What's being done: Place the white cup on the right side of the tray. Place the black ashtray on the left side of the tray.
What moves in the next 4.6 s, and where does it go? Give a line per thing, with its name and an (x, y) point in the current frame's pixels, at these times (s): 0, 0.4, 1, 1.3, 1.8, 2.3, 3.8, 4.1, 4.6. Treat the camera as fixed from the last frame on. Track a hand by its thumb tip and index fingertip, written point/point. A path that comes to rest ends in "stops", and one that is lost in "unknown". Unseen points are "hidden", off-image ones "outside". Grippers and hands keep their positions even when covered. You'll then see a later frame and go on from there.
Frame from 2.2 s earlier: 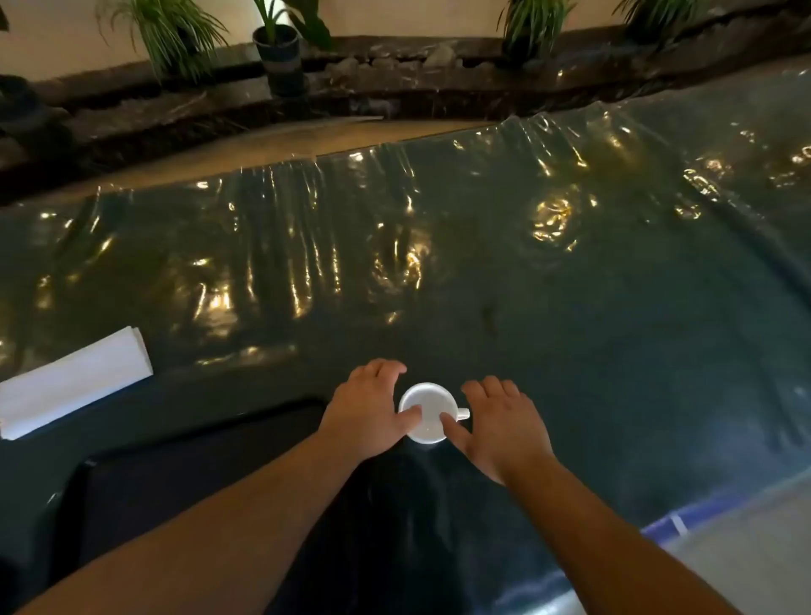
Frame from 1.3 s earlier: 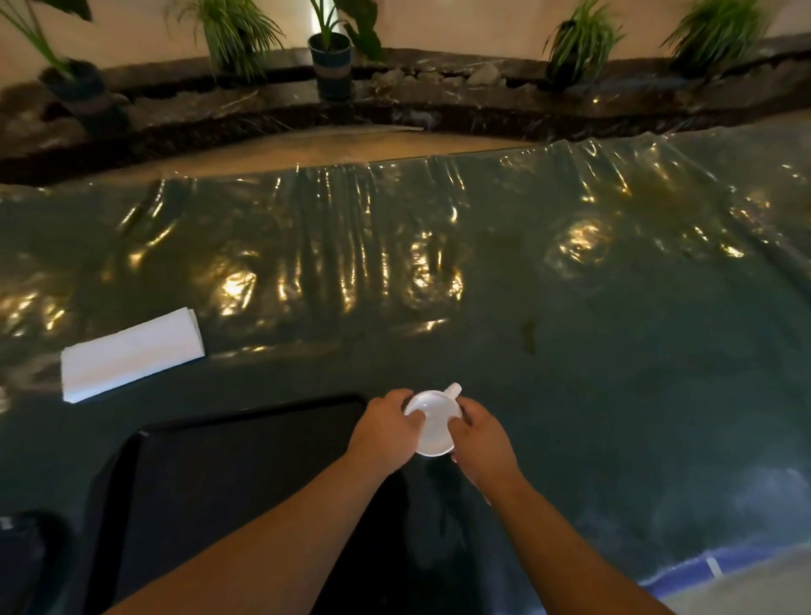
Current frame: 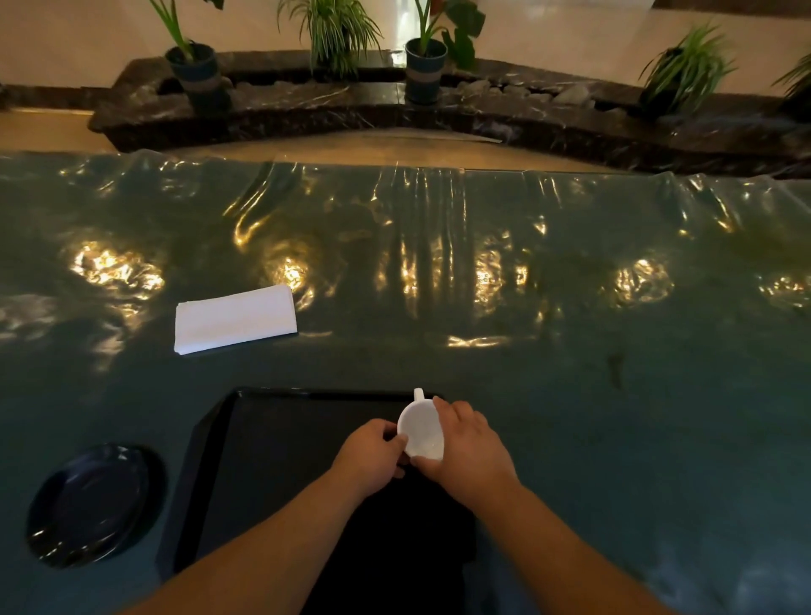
black round ashtray: (91, 503) (91, 503) (91, 503) (91, 503) (91, 503) (107, 498) (279, 443) (280, 438) (273, 434)
left hand: (404, 433)/(401, 432) (398, 431)/(388, 416) (264, 434)/(233, 391) (178, 459)/(143, 421) (72, 513)/(31, 483) (39, 538)/(21, 520) (252, 456)/(242, 433) (272, 499)/(272, 451) (253, 491)/(262, 446)
right hand: (411, 453)/(436, 393) (407, 447)/(440, 395) (290, 436)/(312, 369) (212, 457)/(233, 384) (110, 494)/(123, 416) (75, 505)/(117, 432) (291, 453)/(302, 428) (289, 473)/(283, 435) (287, 476)/(279, 442)

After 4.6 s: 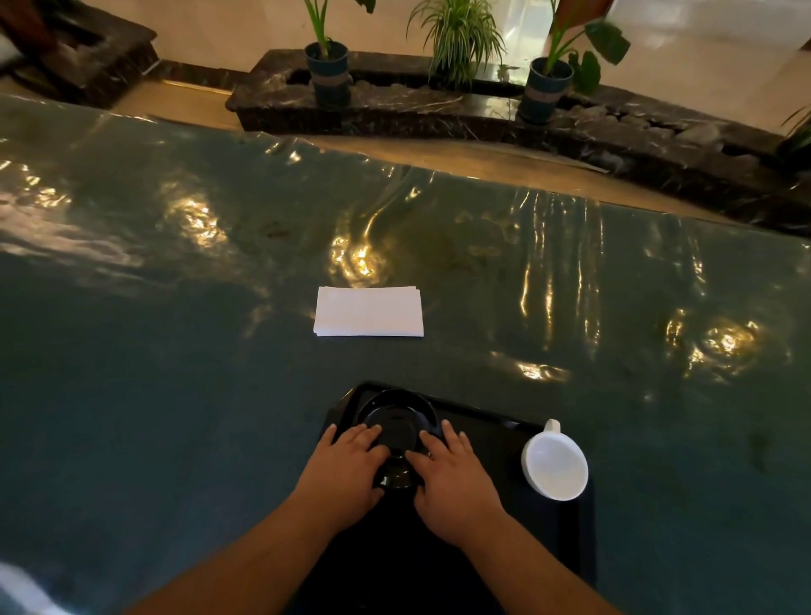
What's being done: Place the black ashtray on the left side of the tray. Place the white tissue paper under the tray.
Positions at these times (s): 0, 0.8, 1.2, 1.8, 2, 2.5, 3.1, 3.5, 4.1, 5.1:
folded white tissue paper: (369, 312) (369, 312) (369, 311) (369, 317) (375, 324) (398, 349) (445, 421) (442, 496) (431, 539) (411, 547)
left hand: (381, 487)/(389, 444) (344, 377)/(335, 361) (329, 317)/(319, 316) (326, 330)/(314, 316) (332, 326)/(323, 326) (352, 344)/(355, 340) (407, 398)/(405, 399) (401, 477)/(386, 487) (387, 520)/(370, 531) (385, 468)/(391, 421)
right hand: (418, 481)/(407, 444) (407, 371)/(406, 352) (413, 320)/(420, 319) (408, 323)/(413, 316) (413, 339)/(414, 327) (434, 375)/(421, 347) (509, 431)/(502, 420) (509, 504)/(506, 505) (505, 558)/(512, 568) (406, 477)/(393, 433)

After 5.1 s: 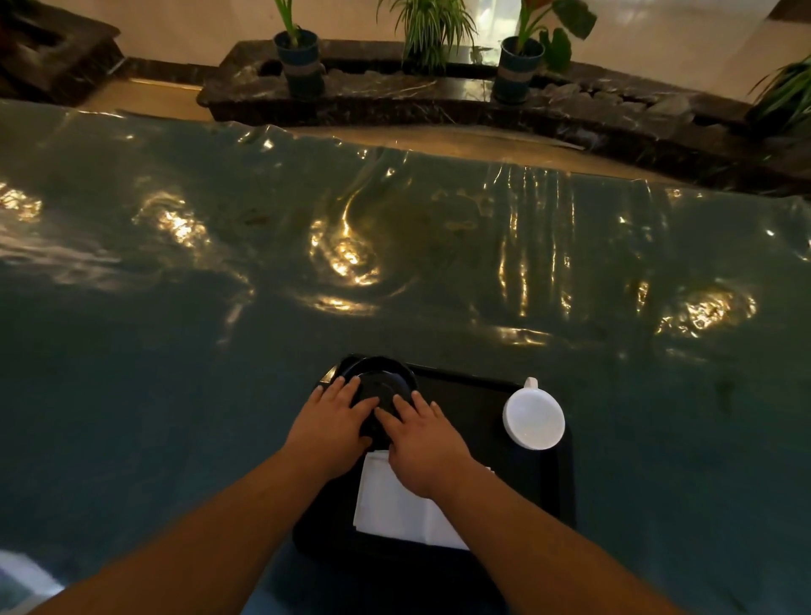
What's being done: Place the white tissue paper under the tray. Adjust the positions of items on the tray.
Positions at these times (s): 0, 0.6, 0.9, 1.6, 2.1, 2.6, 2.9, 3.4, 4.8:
black round ashtray: (376, 396) (381, 390) (381, 391) (392, 393) (409, 395) (429, 397) (437, 398) (447, 399) (478, 389)
left hand: (372, 432)/(376, 389) (376, 426)/(379, 382) (375, 426)/(380, 380) (383, 426)/(394, 381) (396, 428)/(409, 383) (412, 430)/(427, 386) (418, 430)/(435, 386) (427, 431)/(443, 388) (518, 408)/(497, 414)
right hand: (392, 438)/(378, 399) (393, 431)/(380, 402) (397, 434)/(378, 401) (406, 438)/(387, 403) (420, 447)/(400, 407) (437, 450)/(417, 410) (441, 450)/(423, 411) (446, 448)/(430, 411) (559, 414)/(568, 430)

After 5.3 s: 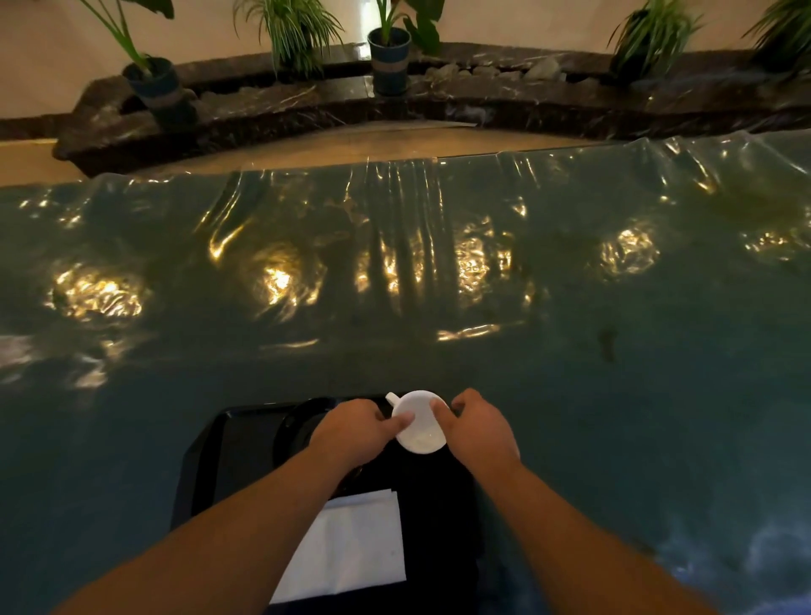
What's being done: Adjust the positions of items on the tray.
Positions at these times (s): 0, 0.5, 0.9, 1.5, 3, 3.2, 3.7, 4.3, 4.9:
white cup: (421, 421) (421, 419) (422, 420) (422, 422) (412, 418) (404, 416) (385, 415) (369, 415) (361, 415)
left hand: (411, 412)/(377, 441) (406, 423)/(386, 433) (414, 405)/(390, 404) (407, 425)/(388, 424) (356, 466)/(324, 426) (352, 469)/(326, 420) (331, 480)/(315, 422) (319, 485)/(308, 424) (317, 485)/(308, 424)
right hand: (437, 402)/(453, 413) (445, 411)/(452, 416) (438, 412)/(454, 418) (443, 405)/(449, 413) (395, 446)/(411, 381) (388, 441)/(405, 377) (365, 440)/(388, 379) (349, 442)/(371, 382) (341, 441)/(363, 379)

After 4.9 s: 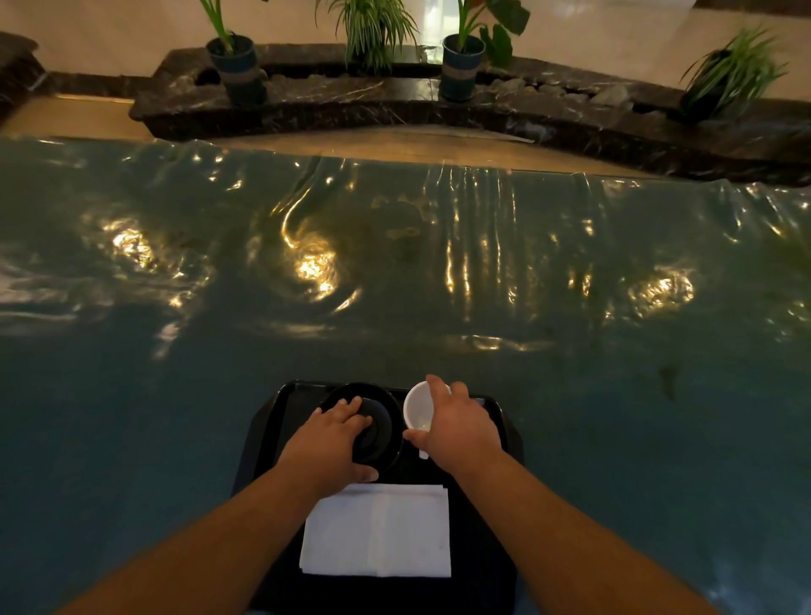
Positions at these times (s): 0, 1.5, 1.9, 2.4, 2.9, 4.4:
folded white tissue paper: (376, 530) (372, 514) stops
left hand: (377, 468)/(370, 409) (323, 537)/(330, 513) (320, 535)/(328, 512) (360, 480)/(351, 426) (364, 483)/(359, 420) (322, 532)/(316, 501)
right hand: (406, 430)/(431, 374) (421, 548)/(408, 519) (418, 541)/(405, 510) (409, 444)/(422, 385) (420, 441)/(435, 378) (432, 547)/(424, 509)

